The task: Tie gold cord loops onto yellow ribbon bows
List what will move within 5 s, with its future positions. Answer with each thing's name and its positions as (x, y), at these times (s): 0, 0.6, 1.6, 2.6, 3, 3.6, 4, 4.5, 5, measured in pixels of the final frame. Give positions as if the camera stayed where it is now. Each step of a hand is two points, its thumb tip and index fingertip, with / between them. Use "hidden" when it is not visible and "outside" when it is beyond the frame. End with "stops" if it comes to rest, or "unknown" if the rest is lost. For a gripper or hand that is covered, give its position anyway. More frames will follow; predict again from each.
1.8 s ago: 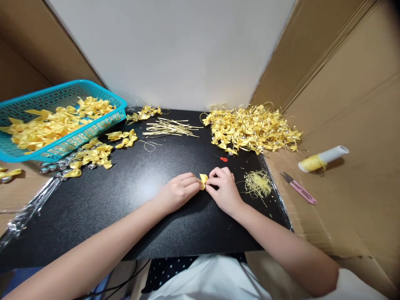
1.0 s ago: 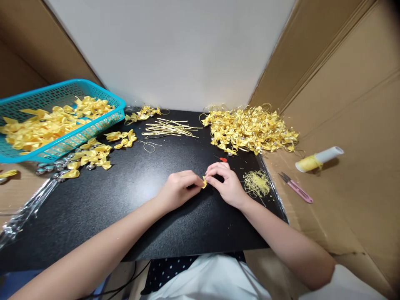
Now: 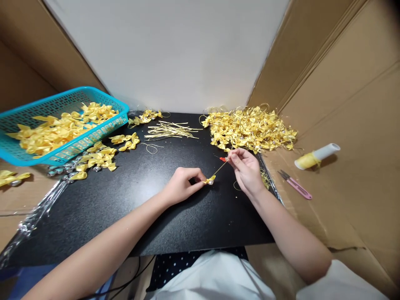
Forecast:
gold cord loop: (220, 168) (217, 167) (221, 170) (198, 169) (200, 165) stops
gold cord loop: hidden hidden hidden hidden hidden (171, 135) (203, 165) (205, 166) (203, 168)
left hand: (205, 183)/(205, 185) (207, 175)/(208, 173) (212, 188)/(212, 181) (208, 196)/(209, 191) (163, 143)/(163, 141) (166, 137)/(166, 139) (199, 169)/(197, 173) (202, 172)/(198, 176) (192, 173)/(194, 177)
right hand: (231, 154)/(233, 154) (227, 152)/(229, 155) (227, 152)/(229, 155) (197, 157)/(198, 160) (200, 156)/(199, 156) (211, 151)/(207, 143) (208, 165)/(208, 165) (212, 165)/(211, 169) (211, 167)/(207, 170)

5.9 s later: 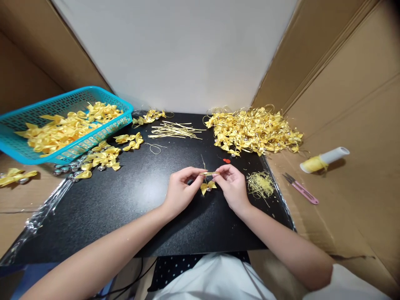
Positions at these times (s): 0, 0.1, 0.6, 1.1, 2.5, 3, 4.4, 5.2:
gold cord loop: (209, 173) (209, 174) (209, 182) (211, 181) (209, 186) stops
left hand: (205, 175)/(208, 174) (206, 175)/(208, 175) (204, 178)/(205, 177) (205, 179)/(206, 179) (208, 180)/(208, 182) (208, 179)/(208, 181) (206, 189)/(204, 185) (211, 183)/(206, 186)
right hand: (212, 174)/(217, 174) (212, 174)/(217, 174) (208, 177)/(208, 178) (211, 177)/(214, 180) (211, 179)/(209, 182) (211, 177)/(209, 179) (212, 185)/(212, 186) (212, 180)/(213, 184)

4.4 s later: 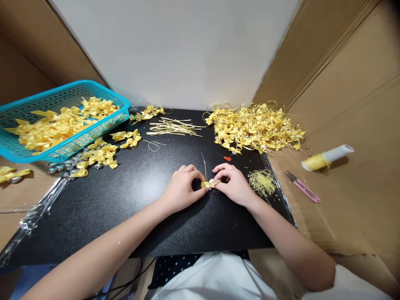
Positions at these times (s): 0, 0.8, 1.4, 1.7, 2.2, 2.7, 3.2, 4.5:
yellow ribbon bow with bell: (209, 184) (207, 179) (211, 178) (211, 178) (210, 178) (209, 178) (210, 174) (210, 174)
left hand: (207, 188)/(204, 184) (212, 181)/(206, 184) (210, 180)/(210, 178) (209, 180)/(210, 179) (208, 180)/(210, 179) (213, 184)/(209, 174) (214, 178)/(208, 179) (214, 179)/(209, 179)

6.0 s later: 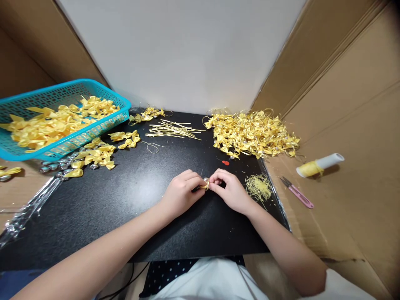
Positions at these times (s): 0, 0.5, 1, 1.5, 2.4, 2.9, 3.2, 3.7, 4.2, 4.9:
yellow ribbon bow with bell: (206, 183) (201, 174) (202, 175) (203, 177) (191, 159) (208, 176) (208, 179) (207, 179) (208, 184) (202, 175)
gold cord loop: (203, 187) (201, 183) (200, 177) (203, 179) (186, 160) (206, 188) (206, 190) (198, 179) (201, 183) (195, 174)
left hand: (206, 186)/(205, 190) (201, 176)/(199, 179) (199, 178)/(197, 182) (199, 179)/(199, 182) (192, 161)/(189, 162) (205, 180)/(205, 180) (207, 183)/(207, 181) (208, 183)/(201, 184) (209, 187)/(195, 189) (203, 178)/(198, 181)
right hand: (209, 184)/(210, 187) (208, 188)/(214, 189) (206, 182)/(203, 175) (202, 183)/(205, 188) (214, 178)/(215, 180) (207, 171)/(197, 177) (214, 168)/(207, 170) (206, 178)/(205, 185) (214, 165)/(211, 169) (213, 181)/(212, 182)

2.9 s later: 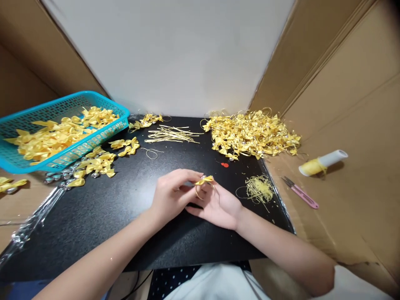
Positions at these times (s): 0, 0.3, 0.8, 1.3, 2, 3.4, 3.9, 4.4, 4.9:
yellow ribbon bow with bell: (206, 180) (206, 183) (205, 182) (207, 188) (200, 179) stops
gold cord loop: (204, 193) (205, 194) (196, 183) (199, 187) (193, 178) stops
left hand: (203, 184)/(203, 184) (205, 187)/(205, 185) (206, 187)/(200, 188) (208, 191)/(194, 194) (201, 182)/(196, 185) (203, 184)/(197, 187) stops
right hand: (206, 174)/(195, 181) (212, 171)/(206, 173) (204, 182)/(204, 189) (212, 168)/(210, 172) (211, 185)/(210, 185) (211, 183)/(209, 189) stops

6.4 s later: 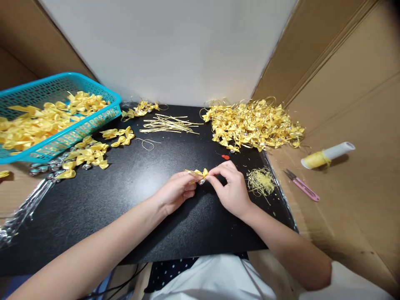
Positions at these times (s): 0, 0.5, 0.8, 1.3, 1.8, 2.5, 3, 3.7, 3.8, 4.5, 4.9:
gold cord loop: (193, 172) (191, 169) (193, 172) (192, 167) (197, 173) (207, 174) (211, 173) (211, 170) (211, 172) (218, 176) (219, 176)
right hand: (207, 175)/(207, 181) (211, 172)/(210, 176) (208, 175)/(208, 179) (207, 177)/(206, 179) (207, 177)/(208, 179) (209, 175)/(205, 178) (226, 177)/(222, 180) (224, 169)/(221, 166) (226, 168)/(222, 165) (237, 172)/(230, 170) (237, 172)/(231, 172)

